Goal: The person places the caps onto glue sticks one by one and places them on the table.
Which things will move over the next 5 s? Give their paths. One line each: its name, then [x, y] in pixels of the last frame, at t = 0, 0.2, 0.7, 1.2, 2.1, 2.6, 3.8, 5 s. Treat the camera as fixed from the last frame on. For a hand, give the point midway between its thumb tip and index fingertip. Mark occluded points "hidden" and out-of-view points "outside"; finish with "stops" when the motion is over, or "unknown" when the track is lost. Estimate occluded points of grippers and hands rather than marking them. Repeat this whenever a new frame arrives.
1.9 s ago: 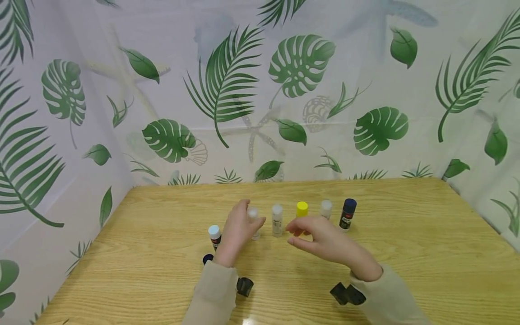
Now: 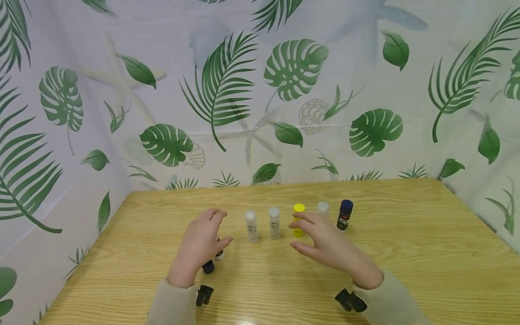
dark blue glue stick: [219, 248] [219, 248] [219, 248] [217, 244] [219, 230] [216, 222] [212, 218] [201, 214]
left hand: [240, 221] [237, 223] [236, 231] [235, 233] [236, 219] [232, 211] [229, 212] [219, 210]
right hand: [295, 230] [295, 230] [296, 231] [295, 231] [294, 231] [291, 233] [259, 223] [221, 247]

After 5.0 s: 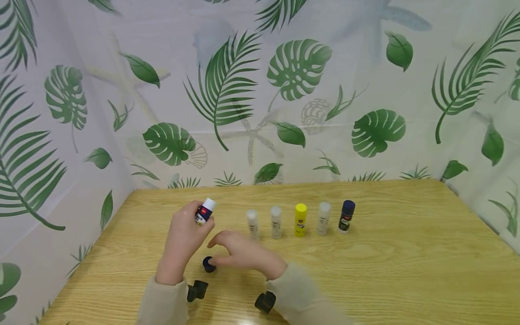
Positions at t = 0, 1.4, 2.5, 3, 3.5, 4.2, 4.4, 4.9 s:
dark blue glue stick: [205, 212] [211, 216] [215, 217] [222, 218] [231, 223] [240, 229] stops
dark blue glue stick cap: [209, 265] [218, 271] [230, 263] [254, 247] [258, 233] [259, 227] stops
left hand: [221, 209] [226, 213] [229, 214] [236, 214] [245, 218] [252, 225] stops
right hand: [222, 246] [228, 263] [239, 255] [260, 243] [262, 228] [264, 224] stops

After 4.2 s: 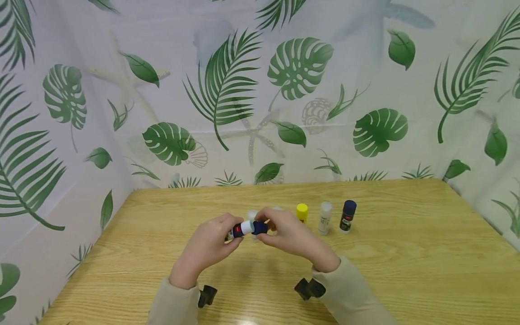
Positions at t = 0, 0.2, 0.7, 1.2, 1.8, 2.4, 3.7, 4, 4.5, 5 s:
dark blue glue stick: [241, 229] [241, 231] [241, 232] [242, 232] [242, 233] [242, 234] [242, 233] [234, 225] [226, 222] [224, 233]
dark blue glue stick cap: [260, 227] [259, 227] [257, 226] [257, 227] [255, 228] [254, 229] [253, 224] [242, 216] [222, 212] [220, 219]
left hand: [252, 225] [253, 227] [254, 227] [255, 228] [256, 228] [256, 228] [260, 223] [252, 217] [238, 213] [236, 219]

